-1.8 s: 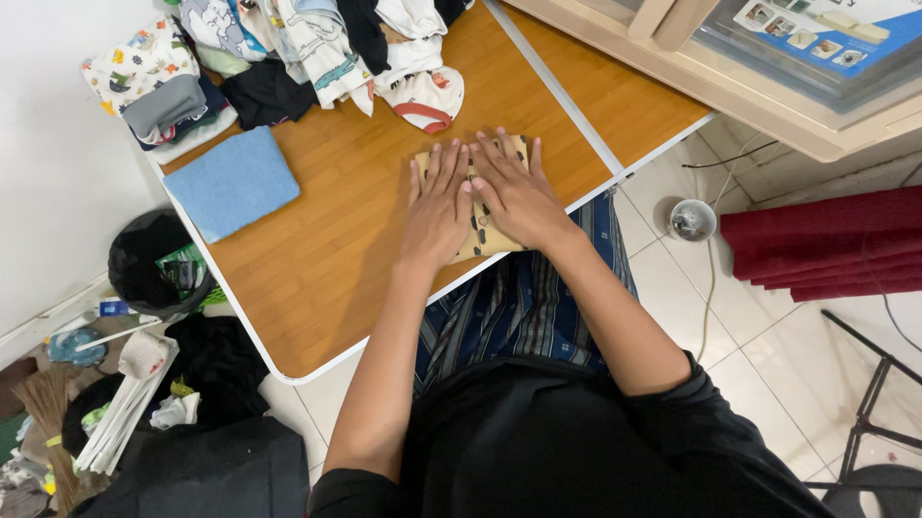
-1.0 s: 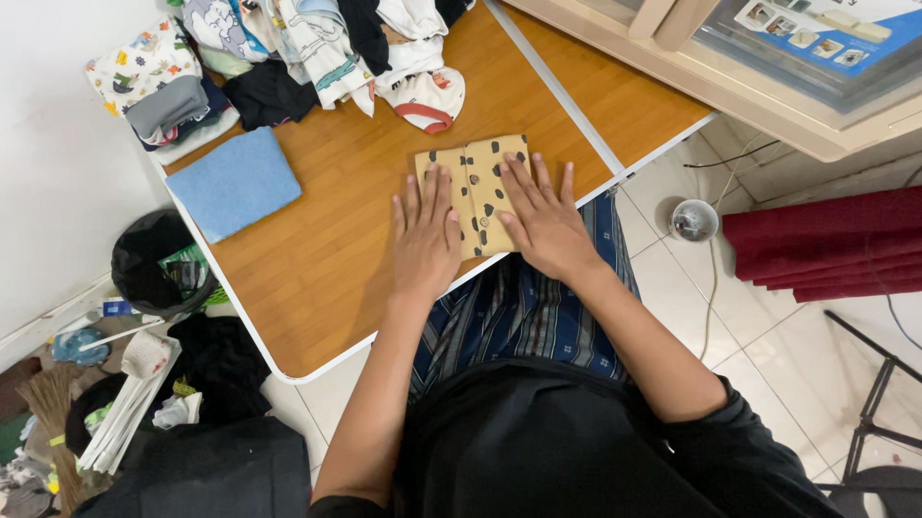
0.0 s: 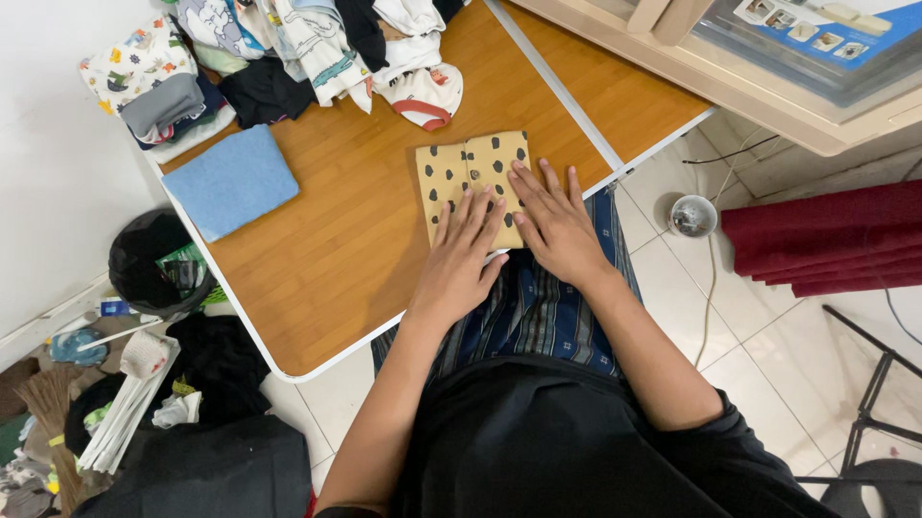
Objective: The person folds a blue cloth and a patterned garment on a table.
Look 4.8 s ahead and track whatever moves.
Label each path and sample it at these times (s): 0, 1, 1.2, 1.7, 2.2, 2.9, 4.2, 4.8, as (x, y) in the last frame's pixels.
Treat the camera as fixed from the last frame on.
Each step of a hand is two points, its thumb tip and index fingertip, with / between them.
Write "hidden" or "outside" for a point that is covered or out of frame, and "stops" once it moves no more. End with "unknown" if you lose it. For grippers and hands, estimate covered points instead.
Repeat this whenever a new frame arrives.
yellow baby shirt with black spots: (474, 194) (465, 196) (461, 208) stops
left hand: (504, 256)/(499, 201) (456, 177)/(449, 145) (460, 188)/(450, 154) (476, 190)/(462, 156) (443, 201)/(437, 167) (452, 195)/(436, 165) (447, 202)/(429, 172) (493, 175)/(469, 146)
right hand: (518, 218)/(512, 172) (461, 183)/(463, 139) (468, 190)/(470, 146) (480, 188)/(474, 147) (480, 194)/(471, 151) (478, 194)/(480, 148) (476, 196)/(472, 153) (480, 192)/(473, 152)

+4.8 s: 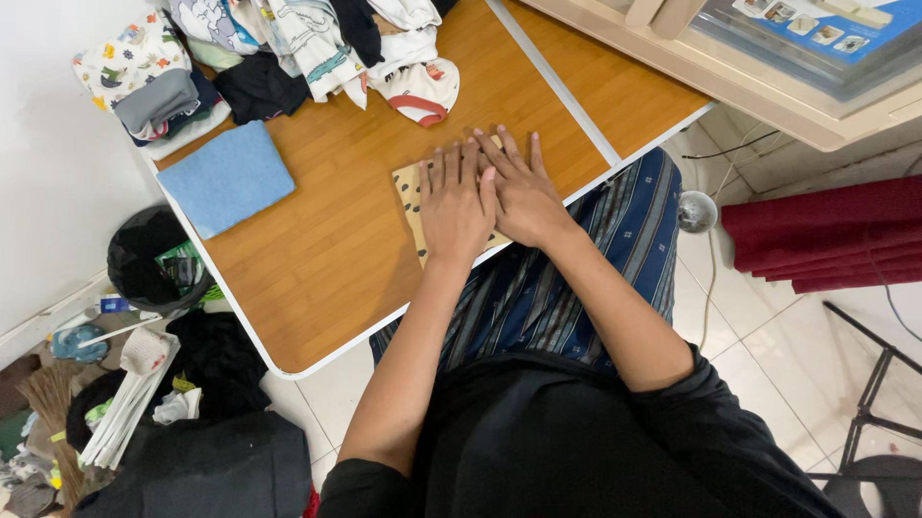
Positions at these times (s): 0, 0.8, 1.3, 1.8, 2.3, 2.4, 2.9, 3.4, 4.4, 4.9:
yellow baby shirt with black spots: (460, 200) (460, 200) (460, 200) (460, 200) (460, 200) (460, 200) (460, 200) (460, 200) (473, 183) (473, 181)
left hand: (491, 170)/(467, 141) (442, 195)/(426, 162) (459, 186)/(440, 153) (436, 188)/(417, 158) (441, 197)/(422, 160) (443, 194)/(424, 159) (444, 198)/(424, 164) (461, 190)/(445, 157) (441, 242)/(445, 213) (480, 244)/(495, 204)
right hand: (478, 187)/(470, 147) (448, 196)/(448, 155) (466, 191)/(469, 145) (462, 189)/(461, 151) (481, 192)/(481, 145) (478, 190)/(477, 146) (481, 193)/(482, 153) (470, 191)/(464, 150) (510, 203)/(504, 173) (527, 240)/(498, 191)

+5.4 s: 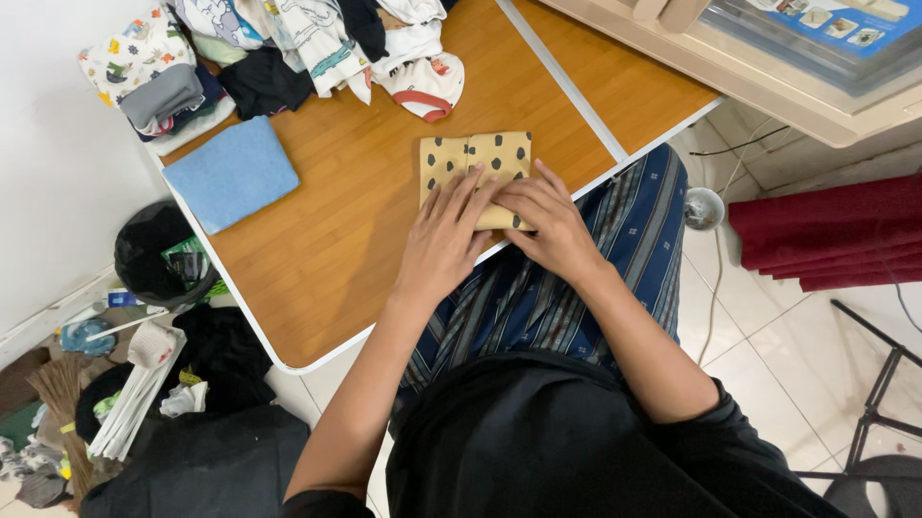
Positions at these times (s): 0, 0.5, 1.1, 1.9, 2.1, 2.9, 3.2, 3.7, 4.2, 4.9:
yellow baby shirt with black spots: (475, 181) (470, 189) (461, 185) (460, 203) (461, 207) (462, 206) stops
left hand: (481, 239)/(487, 185) (461, 201)/(450, 189) (394, 201)/(400, 219) (429, 234)/(426, 229) (409, 201)/(406, 192) (416, 159)/(409, 143) (411, 158)/(407, 152) (428, 192)/(429, 168) (449, 233)/(435, 186) (449, 232)/(432, 188)
right hand: (506, 230)/(496, 196) (518, 193)/(523, 172) (489, 127)/(493, 102) (511, 198)/(505, 177) (523, 163)/(523, 139) (498, 153)/(504, 138) (499, 143)/(509, 128) (503, 184)/(504, 151) (493, 226)/(495, 176) (493, 223)/(492, 175)

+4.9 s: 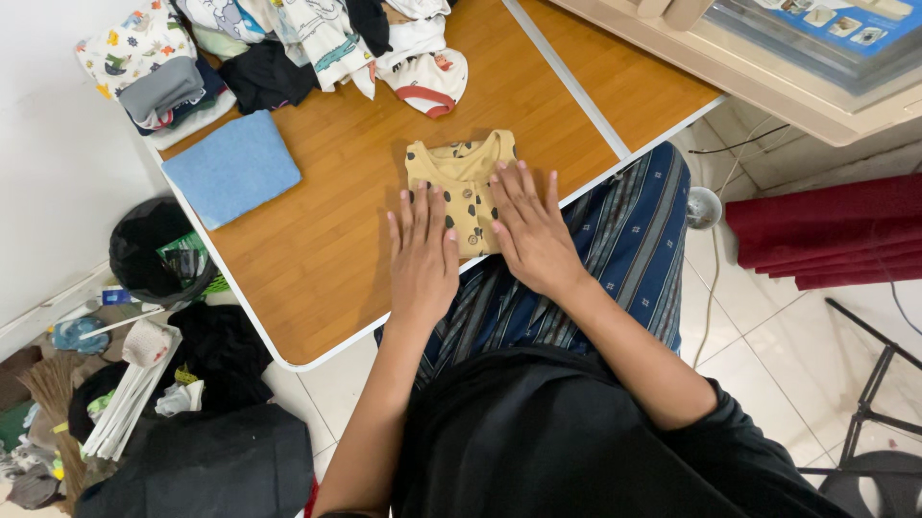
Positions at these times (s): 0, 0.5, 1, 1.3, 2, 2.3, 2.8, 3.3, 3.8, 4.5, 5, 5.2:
left hand: (450, 233)/(433, 188) (471, 240)/(453, 202) (405, 233)/(416, 186) (441, 210)/(423, 171) (451, 184)/(434, 151) (485, 174)/(454, 146) (428, 188)/(395, 161) (441, 188)/(423, 160) (433, 195)/(422, 161) (483, 179)/(460, 144) (436, 193)/(425, 162) (438, 195)/(428, 160)
right hand: (495, 224)/(494, 175) (503, 217)/(493, 187) (465, 250)/(464, 228) (439, 215)/(428, 171) (477, 181)/(473, 132) (479, 177)/(475, 135) (480, 182)/(474, 135) (481, 182)/(477, 134) (433, 199)/(436, 155) (472, 187)/(465, 144) (456, 184)/(465, 141) (444, 195)/(445, 151)

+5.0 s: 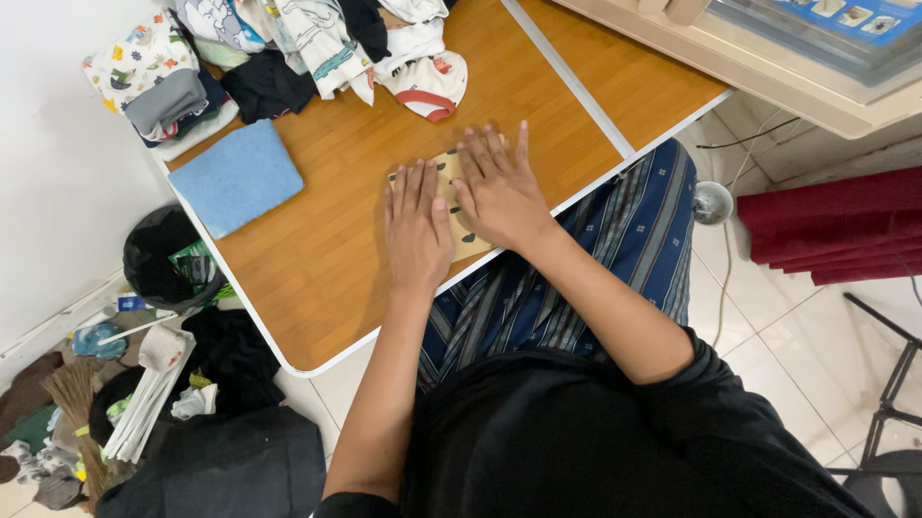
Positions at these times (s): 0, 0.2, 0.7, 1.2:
left hand: (438, 195)/(428, 164) (441, 196)/(430, 162) (475, 183)/(453, 153) (463, 198)/(438, 161)
right hand: (459, 184)/(467, 142) (446, 196)/(448, 152) (474, 187)/(471, 145) (475, 186)/(474, 144)

